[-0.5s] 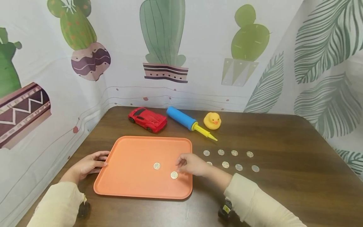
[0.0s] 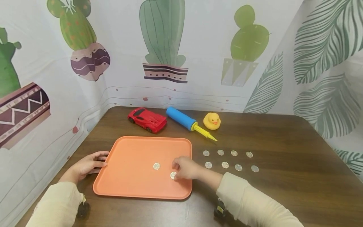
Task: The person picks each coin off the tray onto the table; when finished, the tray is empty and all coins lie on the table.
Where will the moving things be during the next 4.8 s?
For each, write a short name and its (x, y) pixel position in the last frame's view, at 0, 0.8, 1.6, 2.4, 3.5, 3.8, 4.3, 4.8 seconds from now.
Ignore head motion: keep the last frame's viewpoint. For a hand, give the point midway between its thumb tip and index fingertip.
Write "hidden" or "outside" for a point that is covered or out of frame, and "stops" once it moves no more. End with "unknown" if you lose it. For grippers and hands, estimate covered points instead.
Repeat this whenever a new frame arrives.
silver coin: (174, 175) (173, 177) (188, 171) (209, 178) stops
right hand: (174, 175) (174, 178) (189, 171) (210, 176) (206, 173) (197, 170) (179, 167) (164, 166)

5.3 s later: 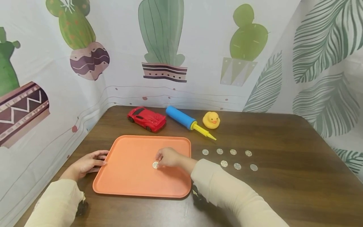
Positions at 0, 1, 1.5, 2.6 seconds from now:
silver coin: (155, 165) (159, 164) (173, 161) hidden
right hand: (157, 165) (158, 164) (175, 161) unknown

